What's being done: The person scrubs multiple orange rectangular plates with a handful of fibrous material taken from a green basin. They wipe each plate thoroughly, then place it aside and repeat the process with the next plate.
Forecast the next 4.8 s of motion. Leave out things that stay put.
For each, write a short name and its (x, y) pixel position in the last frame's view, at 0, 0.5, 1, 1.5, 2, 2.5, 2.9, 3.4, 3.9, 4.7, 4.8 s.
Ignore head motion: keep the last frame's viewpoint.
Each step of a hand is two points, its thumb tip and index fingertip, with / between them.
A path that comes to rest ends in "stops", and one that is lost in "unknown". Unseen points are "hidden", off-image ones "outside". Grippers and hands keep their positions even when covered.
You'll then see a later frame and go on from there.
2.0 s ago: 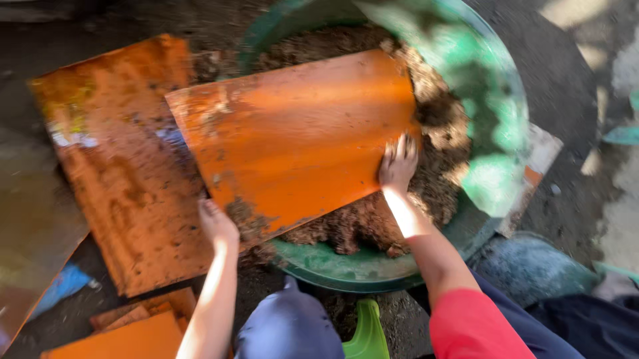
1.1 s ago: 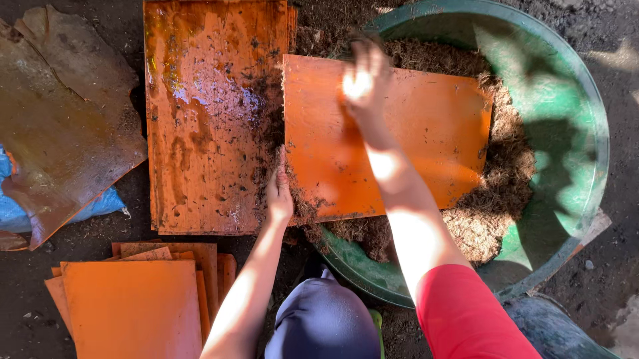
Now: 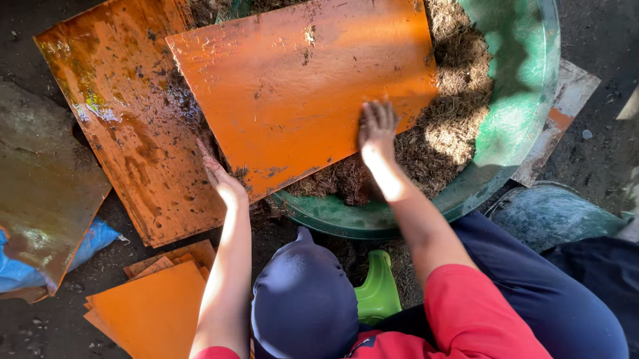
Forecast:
orange rectangular plate: (310, 88) (312, 82) (316, 84) (319, 80) (321, 82) (315, 85) (312, 83) (308, 85) (312, 92) (300, 80) (299, 78)
handful of brown fibers: (375, 118) (306, 152) (361, 130) (274, 173) (282, 175) (263, 184) (261, 183) (299, 169) (265, 169) (442, 133) (430, 142)
left hand: (202, 162)/(197, 142) (204, 156)/(203, 147) (211, 159)/(211, 154) (218, 154)/(220, 147) (221, 151)/(222, 146) (215, 152)/(218, 144) (215, 154)/(216, 151) (212, 153)/(214, 150) (207, 161)/(207, 158) (218, 134)/(219, 135) (219, 128)/(213, 131)
right hand: (355, 127)/(349, 110) (310, 172)/(303, 166) (356, 144)/(351, 131) (284, 187)/(279, 186) (298, 189)/(291, 188) (273, 206)/(265, 203) (279, 201)/(269, 198) (303, 167)/(300, 177) (273, 179)/(264, 170) (425, 123)/(420, 128) (406, 147)/(410, 136)

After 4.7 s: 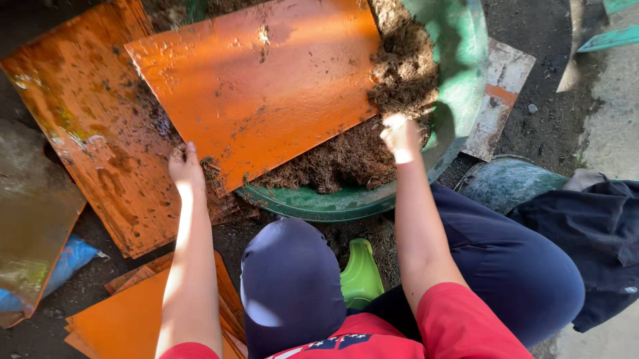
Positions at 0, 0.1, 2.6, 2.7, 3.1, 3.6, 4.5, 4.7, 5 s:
orange rectangular plate: (265, 85) (266, 85) hidden hidden outside outside stops
orange rectangular plate: (105, 130) (105, 130) (105, 130) (105, 130) (105, 130) (105, 130) (105, 130) (120, 129) (117, 133)
handful of brown fibers: (401, 122) (393, 132) hidden hidden hidden hidden hidden hidden hidden
right hand: (385, 114)/(382, 119) (371, 138)/(374, 128) (370, 68)/(373, 31) (366, 61)/(367, 25) (370, 43)/(361, 16) (377, 70)/(382, 38) (260, 104)/(253, 100) (261, 113)/(251, 108) (249, 129)/(239, 118)

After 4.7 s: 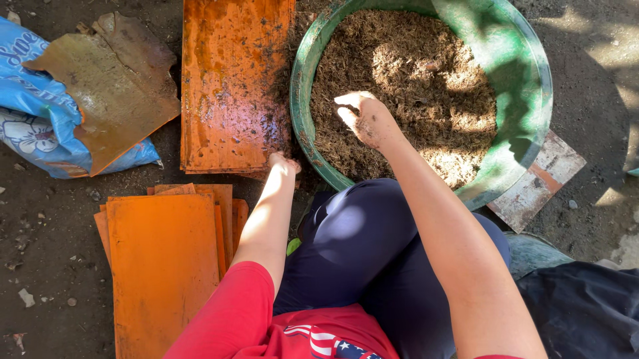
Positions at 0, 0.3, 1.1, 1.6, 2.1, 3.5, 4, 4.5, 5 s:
orange rectangular plate: (238, 80) (231, 83) (156, 53) (256, 8) (384, 94) (374, 82) stops
handful of brown fibers: hidden hidden hidden hidden hidden (411, 195) (403, 194) (404, 163) (325, 109)
left hand: (281, 145)/(284, 151) (276, 145)/(281, 150) (136, 85)/(131, 86) (166, 65)/(171, 60) (294, 125)/(290, 117) (286, 103)/(285, 107) (287, 101)/(284, 106) (290, 99)/(287, 103) (280, 115)/(276, 114)
right hand: (351, 108)/(343, 102) (339, 113)/(335, 102) (396, 83)/(393, 75) (483, 85)/(486, 71) (489, 138)/(496, 128) (399, 187)/(428, 193) (385, 202)/(400, 180) (396, 160)/(409, 145) (317, 126)/(325, 106)

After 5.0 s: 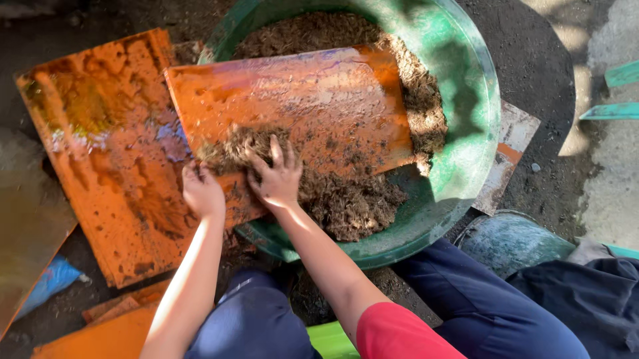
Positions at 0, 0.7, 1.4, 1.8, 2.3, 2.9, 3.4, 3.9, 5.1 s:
orange rectangular plate: (295, 125) (288, 132) (282, 142) (283, 143) (276, 148) (279, 143) (285, 133) (278, 140) (303, 126)
handful of brown fibers: (250, 148) (347, 130) (403, 76) (299, 77) (286, 76) (403, 84) (367, 151) (313, 103) (411, 167)
left hand: (201, 166)/(196, 164) (202, 170)/(197, 170) (198, 186)/(192, 181) (198, 178)/(190, 174) (190, 182)/(184, 177) (192, 185)/(186, 179) (201, 172)/(195, 169) (191, 179)/(184, 174) (212, 154)/(207, 154)
right hand: (247, 169)/(248, 145) (326, 142)/(340, 123) (378, 71)/(412, 59) (271, 86)/(282, 67) (257, 82)/(250, 56) (388, 90)/(394, 73) (346, 146)/(363, 132) (305, 108)/(288, 89) (394, 176)/(408, 163)

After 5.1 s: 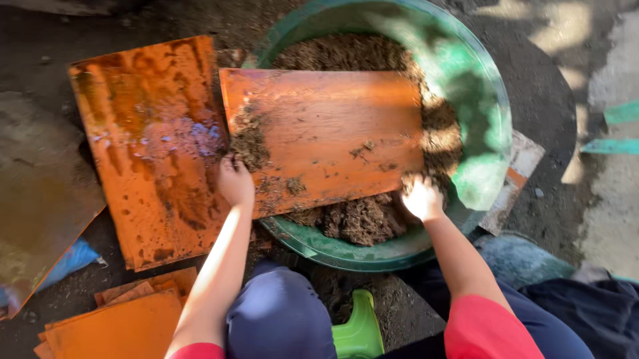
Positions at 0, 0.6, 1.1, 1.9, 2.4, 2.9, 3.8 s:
handful of brown fibers: (421, 184) (299, 170) (243, 96) (237, 75) (379, 91) (243, 85) (396, 143)
left hand: (237, 155)/(232, 155) (233, 161)/(241, 151) (231, 172)/(239, 163) (230, 175)/(236, 165) (221, 180)/(230, 171) (218, 176)/(227, 167) (218, 176)/(227, 169)
right hand: (405, 192)/(419, 180) (296, 197)/(283, 170) (236, 124)/(224, 101) (231, 95)/(213, 69) (359, 77)/(366, 63) (233, 114)/(230, 80) (381, 131)/(393, 121)

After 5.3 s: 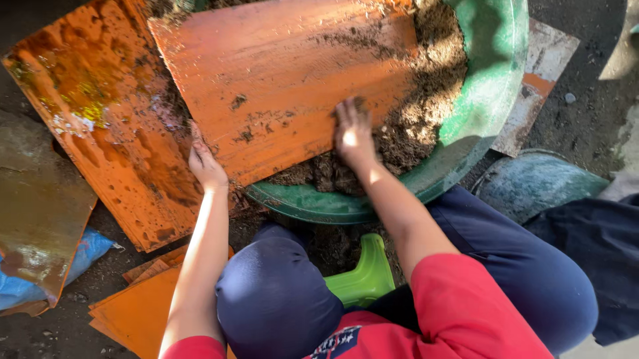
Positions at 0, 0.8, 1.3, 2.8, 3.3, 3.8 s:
orange rectangular plate: (288, 82) (282, 88) (281, 81) (303, 70) (305, 75) (293, 80)
handful of brown fibers: (351, 112) (383, 107) (271, 127) (276, 103) (293, 114) hidden
left hand: (197, 140)/(193, 124) (194, 143)/(196, 136) (191, 147)/(190, 130) (179, 128)/(206, 102) (181, 132)/(208, 112) (197, 140)/(202, 121)
right hand: (339, 124)/(336, 99) (348, 110)/(370, 87) (273, 137)/(263, 120) (248, 116)/(254, 70) (258, 165)/(242, 140) (240, 142)/(234, 113)

